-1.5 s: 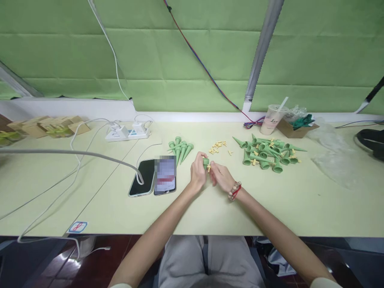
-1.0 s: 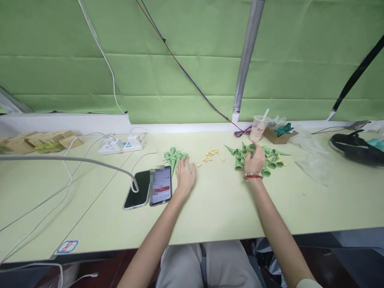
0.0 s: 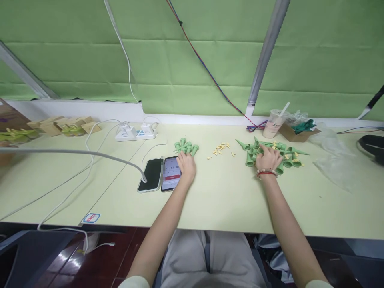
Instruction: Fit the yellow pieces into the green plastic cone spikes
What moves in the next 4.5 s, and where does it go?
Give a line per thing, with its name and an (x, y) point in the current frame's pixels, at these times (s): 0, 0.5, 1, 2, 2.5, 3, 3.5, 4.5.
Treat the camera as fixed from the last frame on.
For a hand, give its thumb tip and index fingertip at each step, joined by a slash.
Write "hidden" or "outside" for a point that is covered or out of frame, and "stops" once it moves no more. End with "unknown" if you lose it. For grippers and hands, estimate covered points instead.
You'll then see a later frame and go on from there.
green plastic cone spike: hidden (209, 143) (200, 141) (203, 153) (211, 159) (210, 168) (212, 169) (213, 161)
yellow cross-shaped valve piece: hidden hidden hidden (227, 156) (228, 156) (230, 155) (231, 153) (219, 159)
left hand: (192, 157)/(191, 156) (206, 151)/(209, 152) (206, 149)/(201, 147) (218, 158)/(208, 151) (222, 160)/(211, 153) (208, 158)/(219, 159) (211, 159)/(216, 163) (212, 153)/(216, 155)
right hand: (261, 154)/(259, 145) (238, 154)/(235, 148) (218, 154)/(213, 151) (224, 157)/(226, 151) (231, 154)/(229, 151) (231, 152)/(228, 151) (232, 148)/(232, 149) (221, 158)/(219, 157)

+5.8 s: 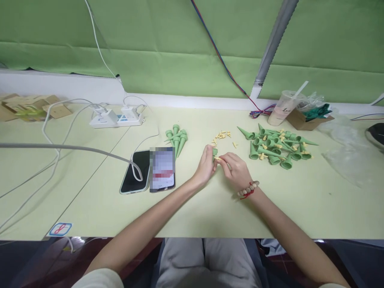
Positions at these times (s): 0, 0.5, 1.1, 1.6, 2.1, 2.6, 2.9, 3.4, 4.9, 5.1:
green plastic cone spike: (215, 154) (214, 155) (212, 156) (203, 159) (210, 161) (215, 159) (207, 161) (207, 158) (211, 162) (209, 159)
yellow cross-shaped valve piece: (218, 158) (217, 157) (213, 157) (210, 157) (211, 164) (216, 165) (212, 160) (213, 159) (217, 161) (212, 162)
left hand: (212, 145)/(217, 151) (210, 145)/(217, 155) (217, 151)/(216, 154) (208, 141)/(208, 158) (211, 145)/(214, 159) (213, 148)/(216, 158) (202, 147)/(212, 159) (201, 146)/(211, 155) (210, 146)/(211, 166) (202, 148)/(211, 157)
right hand: (219, 159)/(218, 166) (218, 159)/(217, 163) (216, 154)/(219, 169) (212, 162)/(212, 161) (212, 160)/(213, 172) (212, 158)/(215, 170) (213, 161)/(212, 171) (214, 159)/(214, 170) (215, 162)/(216, 170) (214, 159)/(215, 173)

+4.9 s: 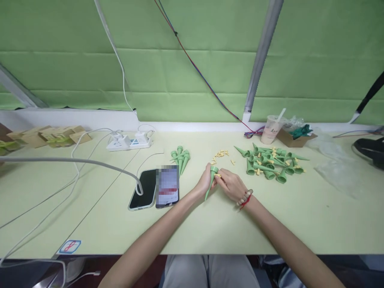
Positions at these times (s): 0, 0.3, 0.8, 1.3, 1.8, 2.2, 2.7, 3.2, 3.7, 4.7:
small yellow pin piece: hidden hidden hidden hidden hidden hidden hidden hidden (222, 156) (216, 174)
left hand: (211, 163)/(212, 180) (203, 164)/(212, 172) (206, 164)/(211, 179) (208, 163)/(210, 177) (210, 168)/(215, 175) (208, 164)/(211, 179) (203, 163)/(211, 170) (205, 166)/(213, 174) (206, 165)/(214, 174) (202, 165)/(209, 168)
right hand: (216, 176)/(217, 185) (214, 173)/(216, 187) (213, 179)/(214, 178) (214, 177)/(216, 182) (214, 172)/(220, 186) (214, 177)/(215, 182) (217, 169)/(216, 185) (226, 150)/(225, 151) (222, 158)/(223, 155) (217, 170)/(214, 174)

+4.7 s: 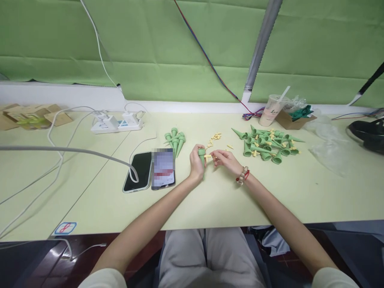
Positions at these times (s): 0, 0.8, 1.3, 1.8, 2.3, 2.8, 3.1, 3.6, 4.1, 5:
left hand: (197, 147)/(205, 151) (200, 146)/(206, 152) (191, 146)/(200, 150) (199, 147)/(206, 153) (202, 149)/(208, 156) (199, 146)/(208, 155) (200, 146)/(208, 154) (199, 145)/(207, 155) (200, 145)/(208, 156) (207, 146)/(207, 160)
right hand: (213, 152)/(209, 157) (207, 161)/(207, 158) (214, 152)/(210, 147) (210, 158)/(208, 155) (211, 154)/(212, 165) (212, 153)/(217, 170) (212, 152)/(216, 170) (209, 156)/(214, 166) stops

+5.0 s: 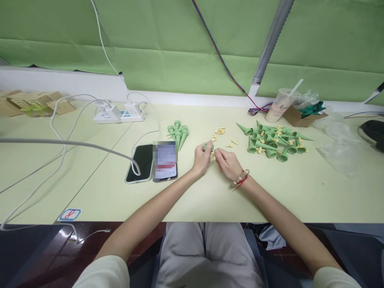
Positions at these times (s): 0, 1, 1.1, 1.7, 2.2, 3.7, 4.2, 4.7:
green plastic cone spike: (208, 148) (206, 147) (206, 148) (209, 151) (214, 154) (278, 137) hidden hidden
green plastic cone spike: hidden hidden hidden hidden (182, 134) (184, 132) (195, 137) (213, 134)
left hand: (211, 140)/(210, 154) (212, 142)/(209, 154) (211, 141)/(207, 154) (217, 147)/(209, 156) (220, 153)/(211, 160) (189, 142)/(191, 136) (188, 146)/(195, 140) (216, 146)/(212, 135)
right hand: (215, 151)/(217, 163) (215, 151)/(219, 162) (215, 150)/(219, 162) (214, 151)/(219, 163) (216, 149)/(219, 166) (275, 137)/(276, 133) (241, 139)/(238, 134) (230, 146)/(227, 142)

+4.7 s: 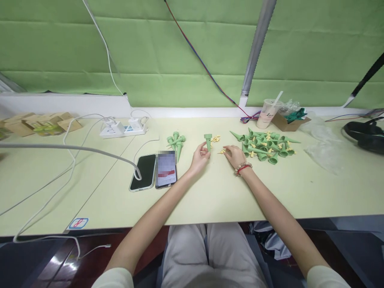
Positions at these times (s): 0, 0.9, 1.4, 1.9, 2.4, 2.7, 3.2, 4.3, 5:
green plastic cone spike: (208, 142) (206, 149) (210, 148) (209, 149) (209, 151) (209, 153) (209, 151) (201, 152) (203, 158)
yellow cross-shaped valve piece: (223, 150) (229, 143) (221, 147) (219, 146) (214, 151) (215, 153) (215, 153) (210, 158) (208, 157)
left hand: (212, 153)/(208, 143) (214, 154)/(205, 142) (219, 153)/(211, 144) (221, 157)/(208, 145) (220, 160)/(211, 146) (218, 162)/(211, 148) (217, 156)/(213, 144) (206, 146)/(209, 154) (204, 144)/(207, 155)
right hand: (226, 152)/(223, 149) (228, 144)/(228, 139) (222, 145)/(220, 142) (220, 147)/(219, 143) (217, 151)/(214, 150) (215, 154)/(214, 152) (216, 152)/(214, 152) (212, 153)/(210, 162) (208, 159)/(209, 162)

